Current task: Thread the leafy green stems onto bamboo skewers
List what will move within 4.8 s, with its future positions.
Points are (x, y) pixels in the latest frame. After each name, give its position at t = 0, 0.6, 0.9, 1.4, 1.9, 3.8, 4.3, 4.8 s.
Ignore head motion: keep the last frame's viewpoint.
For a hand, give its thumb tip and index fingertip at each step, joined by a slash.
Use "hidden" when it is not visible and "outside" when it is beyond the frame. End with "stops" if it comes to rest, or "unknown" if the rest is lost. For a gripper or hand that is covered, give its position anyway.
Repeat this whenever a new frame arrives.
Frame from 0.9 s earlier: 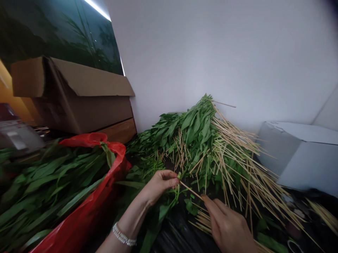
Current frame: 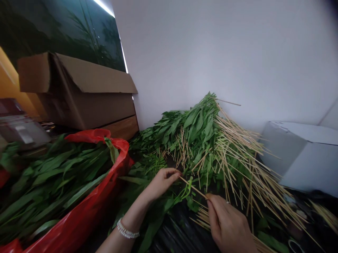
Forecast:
bamboo skewer: (195, 189) (195, 192) (195, 192) (196, 188) (196, 188) (190, 198) (189, 198) (192, 196)
leafy green stem: hidden hidden hidden (168, 188) (166, 188) (171, 198) (168, 199) (169, 201)
left hand: (182, 174)/(183, 178) (171, 175)/(173, 175) (173, 181)/(173, 181) (180, 178)/(183, 176) (181, 173)/(182, 173) (176, 191)/(178, 195) (172, 192)/(179, 190) (172, 190)/(173, 191)
right hand: (213, 205)/(204, 200) (210, 206)/(206, 208) (210, 205)/(205, 208) (212, 204)/(206, 205) (212, 204)/(205, 202) (206, 211)/(200, 210) (205, 210)/(201, 214) (206, 208)/(202, 209)

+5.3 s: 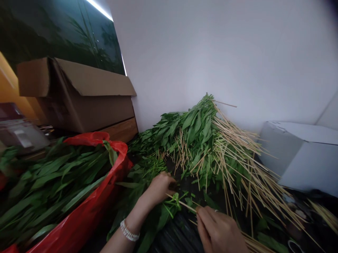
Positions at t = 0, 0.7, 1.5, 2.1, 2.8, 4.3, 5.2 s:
bamboo skewer: (186, 205) (193, 190) (194, 190) (194, 192) (192, 195) (184, 208) (193, 193)
leafy green stem: hidden (167, 181) (171, 183) (172, 185) (172, 190) hidden hidden
left hand: (175, 192)/(176, 188) (179, 172)/(181, 171) (180, 174)/(183, 177) (182, 177)/(182, 183) (178, 174)/(179, 174) (155, 172)/(156, 172) (166, 164)/(168, 158)
right hand: (203, 216)/(198, 221) (209, 207)/(202, 203) (210, 207)/(202, 201) (208, 208)/(201, 202) (207, 210)/(199, 205) (201, 218)/(193, 217) (209, 211)/(200, 205)

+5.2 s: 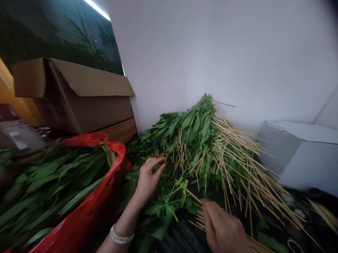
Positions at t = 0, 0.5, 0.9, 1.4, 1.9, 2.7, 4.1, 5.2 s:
bamboo skewer: (192, 195) (194, 192) (193, 192) (193, 193) (192, 194) (191, 195) (191, 199) (209, 183)
leafy green stem: (160, 173) (168, 185) (168, 187) (169, 188) (169, 191) (169, 194) (168, 198) hidden
left hand: (165, 165)/(167, 159) (177, 178)/(181, 175) (176, 175)/(178, 173) (177, 177)/(178, 176) (178, 179)/(179, 178) (180, 182)/(180, 182) (163, 183)/(164, 179) (154, 185)/(162, 163)
right hand: (208, 212)/(200, 207) (209, 209)/(202, 202) (209, 209)/(202, 202) (208, 210)/(201, 202) (207, 210)/(200, 203) (205, 211)/(197, 206) (204, 212)/(199, 213) (224, 203)/(218, 193)

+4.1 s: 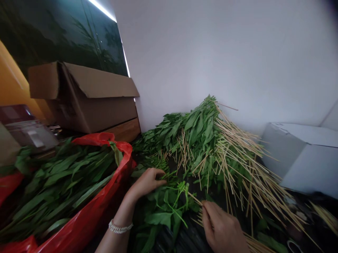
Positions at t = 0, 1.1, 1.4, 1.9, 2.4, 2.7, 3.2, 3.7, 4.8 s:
bamboo skewer: (193, 197) (212, 183) (223, 178) (209, 188) (202, 190) (197, 187) (200, 189) (199, 191) (217, 183)
left hand: (167, 181)/(167, 178) (159, 183)/(166, 163) (145, 179)/(146, 160) (206, 186)/(204, 177) (205, 194)/(202, 190) (190, 178)/(190, 173) (193, 179)/(196, 174) (191, 175)/(193, 178) (196, 227)/(197, 221)
right hand: (206, 210)/(201, 211) (226, 202)/(220, 193) (234, 197)/(228, 188) (221, 210)/(216, 197) (216, 208)/(207, 198) (213, 210)/(206, 199) (213, 210)/(205, 200) (212, 208)/(204, 200) (225, 198)/(219, 190)

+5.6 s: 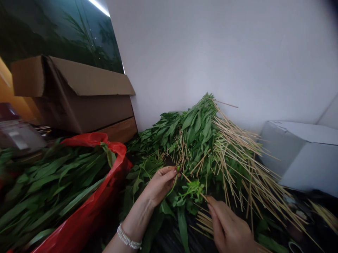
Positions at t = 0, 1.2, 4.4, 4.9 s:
left hand: (178, 171)/(177, 170) (181, 171)/(181, 176) (157, 176)/(158, 166) (159, 175)/(161, 170)

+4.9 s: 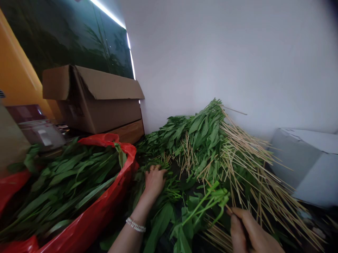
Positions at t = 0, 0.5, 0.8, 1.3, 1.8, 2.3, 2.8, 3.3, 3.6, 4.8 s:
leafy green stem: hidden (168, 182) (172, 188) (175, 188) (176, 183) (179, 187) (180, 190) (184, 198) hidden hidden
left hand: (165, 177)/(167, 172) (176, 166)/(177, 162) (186, 175)/(188, 174) (189, 178)/(188, 175) (189, 179)/(189, 177) (186, 173)/(190, 175) (189, 180)/(188, 185) (189, 180)/(191, 184) (188, 200)/(190, 190) (166, 164)/(169, 162)

